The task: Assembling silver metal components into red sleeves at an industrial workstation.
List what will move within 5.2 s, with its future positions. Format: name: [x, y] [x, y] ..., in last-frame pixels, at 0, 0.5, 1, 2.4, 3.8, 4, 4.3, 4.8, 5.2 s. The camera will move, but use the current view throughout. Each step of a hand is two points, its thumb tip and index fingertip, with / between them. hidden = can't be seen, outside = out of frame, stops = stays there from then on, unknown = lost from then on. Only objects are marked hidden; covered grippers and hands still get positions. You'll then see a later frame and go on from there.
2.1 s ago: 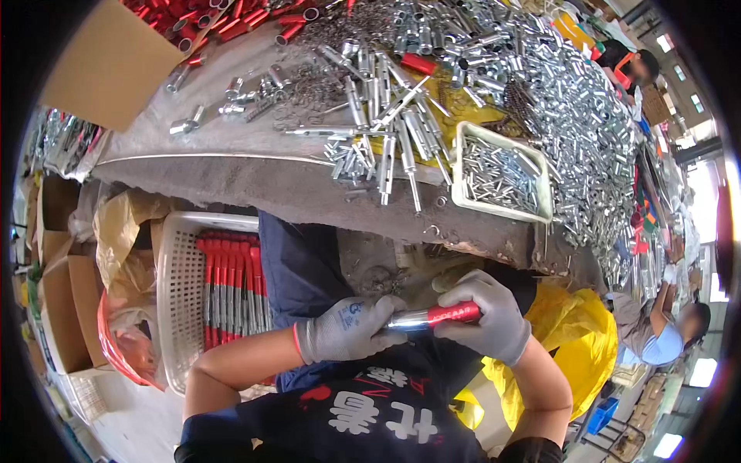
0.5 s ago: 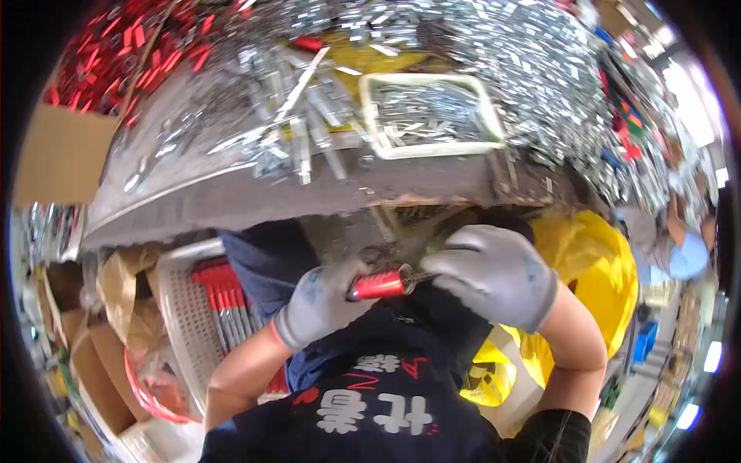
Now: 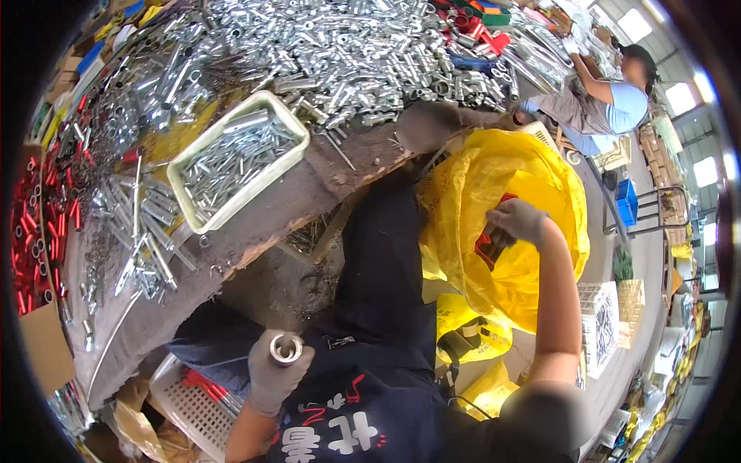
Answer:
silver tool barrel with red sleeve: [285, 351] [289, 353] [279, 354] [282, 428] [256, 377] [253, 346] [269, 352] [175, 229] [183, 216]
coil spring: [286, 346] [303, 314] [291, 304] hidden hidden hidden hidden hidden hidden
red and black pistol-grip handle: [496, 237] hidden hidden [289, 373] [334, 350] [332, 340] [331, 333] [180, 108] [170, 111]
left hand: [305, 351]/[294, 343] [312, 345]/[293, 335] [294, 350]/[276, 340] [304, 446]/[297, 430] [258, 384]/[255, 370] [250, 357]/[250, 346] [269, 362]/[266, 347] [197, 227]/[193, 236] [193, 225]/[193, 230]
right hand: [487, 215]/[490, 231] [382, 165]/[379, 172] [509, 200]/[496, 200] [309, 413]/[295, 435] [336, 361]/[305, 344] [319, 350]/[315, 338] [324, 357]/[313, 335] [304, 113]/[313, 98] [304, 99]/[305, 92]

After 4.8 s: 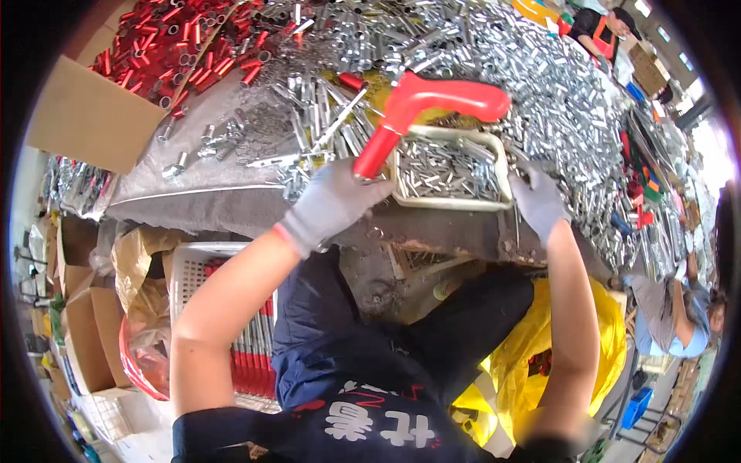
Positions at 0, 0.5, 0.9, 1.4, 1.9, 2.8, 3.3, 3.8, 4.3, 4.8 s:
silver tool barrel with red sleeve: [364, 174] [380, 171] [151, 227] [143, 205] [144, 268] [174, 272] [187, 282] [187, 293] [228, 293] [316, 339]
red and black pistol-grip handle: [446, 96] [445, 94] [167, 137] [154, 138] [95, 317] [125, 321] [146, 323] [148, 338] [165, 324] [220, 322]
pale plastic tray of metal pins: [452, 168] [455, 170] [207, 203] [186, 187] [177, 186] stops
narrow silver nozzle: hidden hidden hidden hidden [222, 129] [214, 234] [225, 245] [223, 252] [292, 273] [393, 362]
silver threaded end cap: hidden hidden hidden hidden hidden hidden [190, 139] [223, 116] [375, 247] [406, 367]
left hand: [389, 191]/[370, 191] [388, 187]/[374, 187] [166, 230]/[165, 229] [150, 205]/[148, 203] [127, 276]/[144, 255] [165, 276]/[167, 259] [180, 285]/[184, 271] [183, 296]/[184, 282] [225, 296]/[226, 279] [317, 342]/[323, 325]
right hand: [511, 178]/[518, 170] [523, 172]/[523, 165] [253, 185]/[265, 179] [211, 177]/[229, 175] [231, 137]/[227, 132] [231, 229]/[208, 217] [217, 135]/[223, 124] [220, 127]/[224, 113] [380, 266]/[389, 229] [401, 370]/[397, 339]

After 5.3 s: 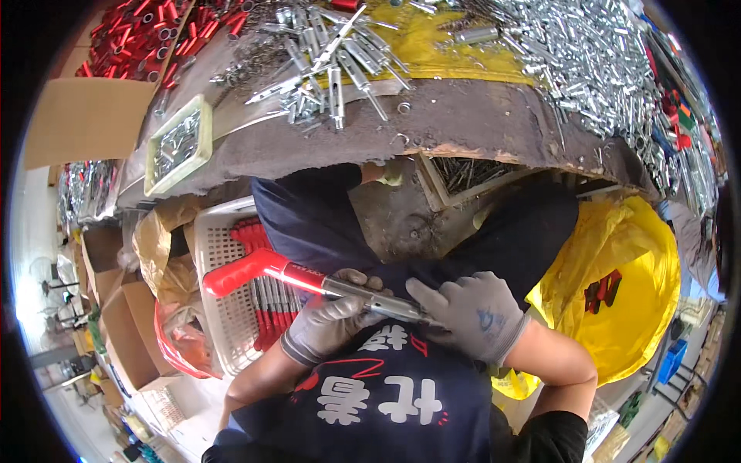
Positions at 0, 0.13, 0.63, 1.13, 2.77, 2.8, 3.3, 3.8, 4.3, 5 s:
silver tool barrel with red sleeve: [347, 291] [348, 287] [362, 279] [361, 276] [358, 278] [359, 277] [349, 278] [320, 254] [380, 252] [432, 220]
red and black pistol-grip handle: [241, 270] [248, 264] [261, 258] [256, 263] [251, 270] [250, 269] [241, 258] [202, 234] [473, 292] [494, 268]
silver threaded end cap: [424, 316] [430, 312] [440, 297] [439, 287] [437, 292] [436, 291] [427, 300] [416, 286] hidden hidden
left hand: [352, 303]/[357, 278] [346, 293]/[351, 274] [365, 286]/[369, 265] [369, 283]/[371, 262] [367, 285]/[369, 262] [367, 285]/[369, 262] [361, 286]/[363, 262] [383, 284]/[374, 255] [358, 245]/[365, 233] [406, 191]/[409, 194]
right hand: [431, 320]/[424, 288] [422, 334]/[433, 287] [432, 316]/[444, 284] [447, 298]/[454, 271] [446, 300]/[452, 274] [446, 299]/[451, 275] [434, 288]/[430, 282] [407, 298]/[419, 272] [482, 278]/[445, 256] [489, 260]/[482, 255]

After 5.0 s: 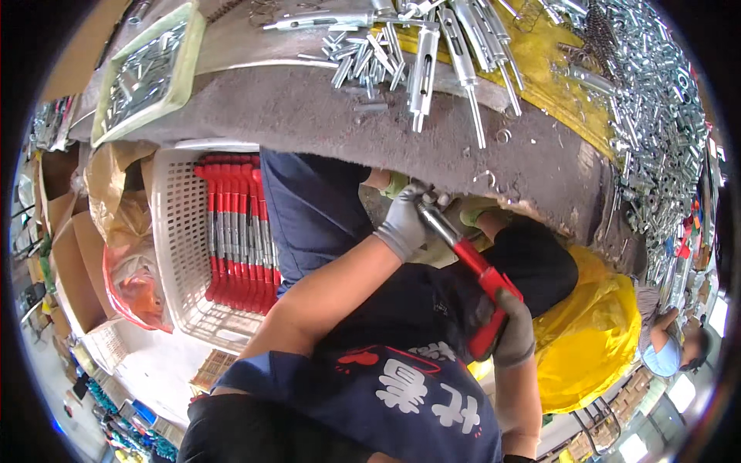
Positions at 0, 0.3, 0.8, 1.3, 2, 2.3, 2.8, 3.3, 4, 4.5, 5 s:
silver tool barrel with red sleeve: [447, 233] [438, 242] [426, 242] [425, 242] [421, 241] [417, 240] [191, 229] [215, 225] [206, 218] [189, 262] [210, 224]
red and black pistol-grip handle: [498, 310] [471, 288] [447, 263] [449, 264] [453, 264] [456, 264] [173, 194] [200, 185] [188, 173] [178, 211] [205, 174]
left hand: [421, 183]/[424, 189] [435, 221]/[447, 227] [412, 224]/[415, 228] [437, 226]/[430, 221] [424, 235]/[420, 233] [440, 260]/[441, 212] [198, 208]/[191, 206] [224, 179]/[212, 191] [202, 157]/[205, 167] [215, 173]/[207, 183] [247, 208]/[262, 198]
right hand: [497, 302]/[489, 291] [458, 293]/[466, 275] [433, 273]/[441, 257] [407, 253]/[408, 246] [397, 251]/[404, 243] [476, 260]/[449, 249] [493, 143]/[497, 114] [531, 148]/[542, 123] [505, 147]/[528, 132] [526, 154]/[542, 131] [530, 155]/[543, 126]

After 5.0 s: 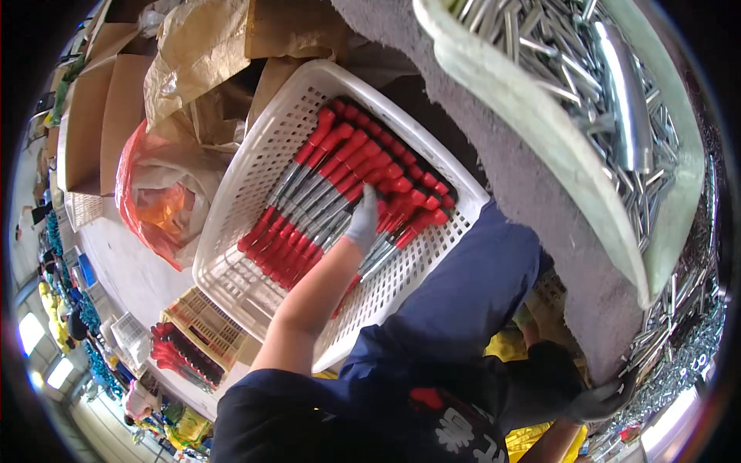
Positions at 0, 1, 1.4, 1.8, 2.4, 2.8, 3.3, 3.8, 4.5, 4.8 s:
left hand: [339, 190]/[355, 184] [389, 180]/[378, 173] [333, 144]/[348, 138] [365, 165]/[367, 173] [348, 252]/[329, 243] [334, 236]/[315, 228] [348, 244]/[331, 223] [346, 250]/[329, 244] [371, 225]/[341, 210] [399, 223]/[382, 195]

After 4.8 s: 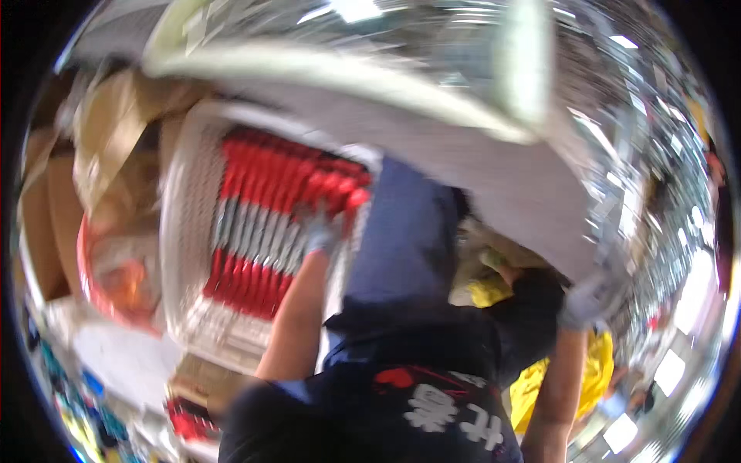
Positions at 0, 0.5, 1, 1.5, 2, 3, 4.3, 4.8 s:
short silver tube: hidden [648, 220] [644, 186] [638, 154] [630, 125] hidden hidden hidden
left hand: [338, 217]/[315, 198] [453, 252]/[463, 204] [626, 201]/[636, 195] [629, 196]/[632, 182] [640, 120]/[629, 114] [613, 143]/[610, 128] [605, 274]/[625, 256] [597, 273]/[627, 250]
right hand: [601, 263]/[607, 244] [605, 264]/[620, 245] [623, 210]/[628, 193] [619, 223]/[628, 208] [614, 202]/[619, 182] [621, 144]/[620, 130] [610, 282]/[625, 263] [608, 263]/[624, 247]

